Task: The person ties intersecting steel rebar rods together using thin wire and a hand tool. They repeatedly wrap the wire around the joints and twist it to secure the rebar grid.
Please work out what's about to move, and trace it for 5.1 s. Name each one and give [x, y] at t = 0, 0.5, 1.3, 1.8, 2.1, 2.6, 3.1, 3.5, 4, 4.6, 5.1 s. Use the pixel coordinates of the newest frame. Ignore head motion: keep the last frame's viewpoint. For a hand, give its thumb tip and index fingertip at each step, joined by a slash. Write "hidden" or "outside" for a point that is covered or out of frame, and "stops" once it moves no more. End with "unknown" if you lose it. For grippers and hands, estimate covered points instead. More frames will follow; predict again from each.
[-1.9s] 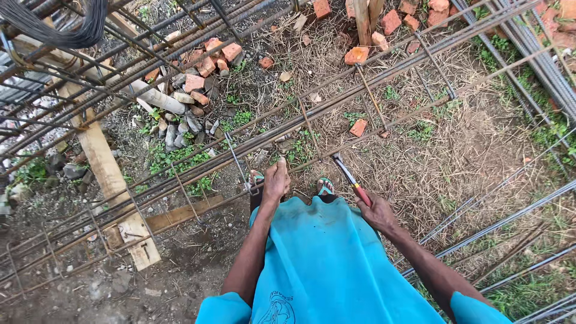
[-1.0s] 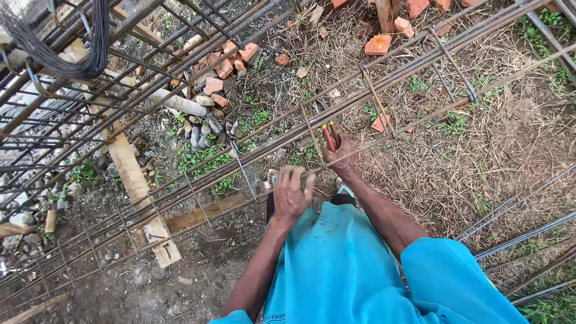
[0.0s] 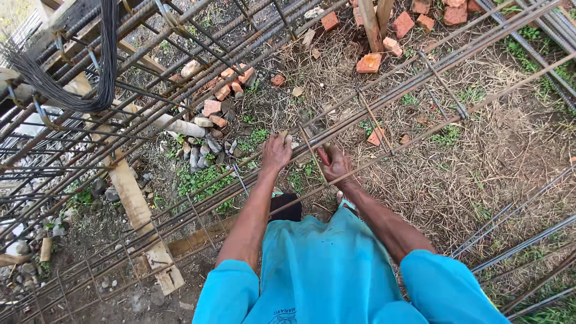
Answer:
steel tying pincers with red handles: [318, 141] [322, 131] [321, 145] [319, 135] [313, 135] [308, 137] [365, 188] [348, 217] [326, 210] [336, 209] [330, 139]
left hand: [288, 139]/[288, 132] [289, 136]/[289, 140] [297, 128]/[294, 142] [301, 133]/[292, 142] [302, 132]/[293, 138] [299, 130]/[294, 136] [308, 142]/[292, 122] [307, 151]/[300, 127] [308, 148]/[300, 125] [308, 150]/[299, 127] [307, 142]/[291, 139]
right hand: [317, 157]/[324, 149] [326, 158]/[328, 148] [329, 172]/[330, 158] [318, 162]/[324, 149] [316, 162]/[320, 149] [320, 162]/[319, 151] [379, 215]/[380, 203] [368, 234]/[372, 223] [339, 238]/[349, 226] [347, 235]/[357, 223] [334, 168]/[347, 146]

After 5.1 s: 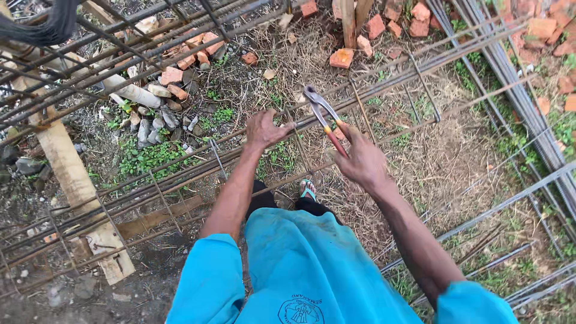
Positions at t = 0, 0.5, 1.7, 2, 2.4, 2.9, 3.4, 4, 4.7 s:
steel tying pincers with red handles: [328, 121] [299, 110] [301, 117] [315, 129] [313, 121] [299, 132] [297, 131] [368, 170] [382, 151]
left hand: [296, 123]/[277, 119] [292, 125]/[279, 120] [291, 129]/[280, 116] [283, 108]/[286, 103] [283, 112]/[287, 105] [282, 113]/[288, 104] [281, 112]/[287, 105] [241, 137]/[240, 132] [234, 184]/[232, 180]
right hand: [329, 151]/[342, 131] [312, 133]/[315, 114] [304, 142]/[315, 126] [319, 159]/[328, 138] [327, 139]/[334, 130] [300, 147]/[306, 147] [295, 151]/[306, 147] [355, 195]/[371, 172] [369, 187]/[375, 169]

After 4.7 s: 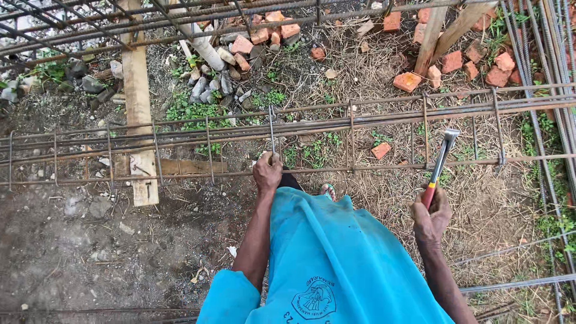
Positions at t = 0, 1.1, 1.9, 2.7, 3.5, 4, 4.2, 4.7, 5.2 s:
steel tying pincers with red handles: [437, 171] [451, 156] [250, 5] outside outside outside outside [240, 8] [326, 101]
left hand: [275, 157]/[274, 153] [280, 159]/[284, 167] outside outside outside outside outside outside outside
right hand: [410, 202]/[423, 187] [410, 194]/[422, 174] [229, 3]/[231, 4] outside outside outside outside outside [295, 70]/[300, 71]

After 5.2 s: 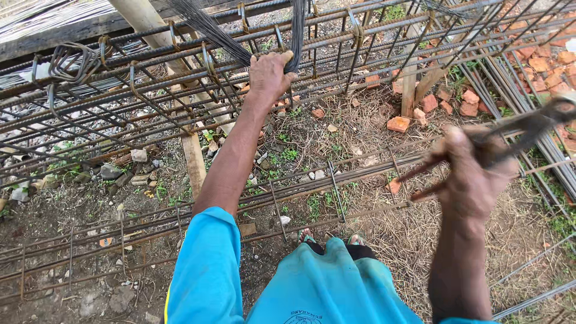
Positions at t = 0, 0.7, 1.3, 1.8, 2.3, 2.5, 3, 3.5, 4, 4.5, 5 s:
steel tying pincers with red handles: [491, 144] [525, 262] [482, 319] [432, 278] [406, 296] [410, 298] [425, 300] [430, 307] [428, 307] [429, 300] [431, 291]
short strand of thin tie wire: hidden hidden hidden [415, 279] [385, 278] [384, 279] [394, 286] [399, 293] [398, 295] [396, 285] [399, 274]
left hand: [298, 77]/[292, 59] [485, 205]/[541, 220] [364, 226]/[385, 222] [407, 268]/[413, 265] [371, 264]/[355, 241] [371, 264]/[346, 239] [374, 265]/[344, 240] [382, 272]/[358, 241] [377, 272]/[368, 243] [377, 264]/[367, 240] [384, 258]/[358, 226]
right hand: [454, 129]/[462, 129] [471, 251]/[476, 248] outside [421, 282]/[416, 280] [399, 299]/[398, 302] [397, 301]/[399, 304] [403, 304]/[399, 306] [409, 312]/[404, 312] [408, 314]/[404, 315] [407, 305]/[404, 308] [408, 292]/[405, 296]

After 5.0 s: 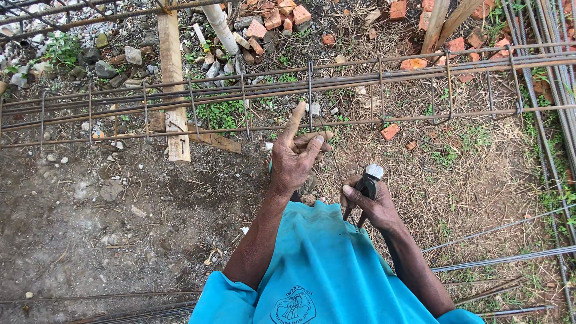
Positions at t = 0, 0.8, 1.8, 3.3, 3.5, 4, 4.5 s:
steel tying pincers with red handles: [366, 189] [373, 187] [365, 185] [360, 187] [364, 182] [352, 173] [351, 171]
left hand: [319, 139]/[302, 105] [336, 133]/[318, 94] [330, 128]/[306, 91] [340, 128]/[347, 105] [333, 128]/[321, 89] [320, 140]/[325, 135] [321, 145]/[322, 142]
right hand: [342, 186]/[341, 191] [351, 184]/[351, 190] [341, 177]/[340, 182] [335, 182]/[336, 190] [340, 174]/[339, 180] [344, 173]/[344, 176] [341, 172]/[338, 168]

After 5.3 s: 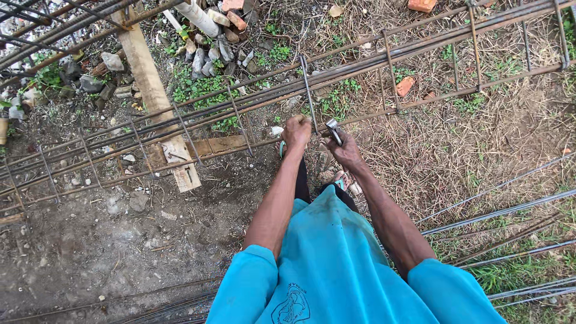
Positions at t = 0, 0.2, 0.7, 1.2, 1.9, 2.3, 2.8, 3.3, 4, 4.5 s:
steel tying pincers with red handles: [337, 137] [338, 144] [329, 140] [330, 140] [333, 140] [331, 134] [326, 135] [324, 141] [326, 159] [328, 164]
left hand: [310, 121]/[312, 122] [310, 123]/[311, 123] [306, 121]/[309, 128] [317, 132]/[317, 131] [319, 123]/[312, 123] [319, 122]/[314, 126] [313, 129]/[316, 133] [321, 139]/[318, 145] [318, 130]/[313, 135] [317, 131]/[314, 135]
right hand: [324, 139]/[321, 135] [323, 138]/[322, 136] [313, 133]/[317, 137] [312, 130]/[316, 130] [319, 138]/[320, 135] [316, 136]/[320, 137] [310, 140]/[318, 136] [319, 144]/[323, 145] [322, 143]/[326, 142] [322, 139]/[317, 148]

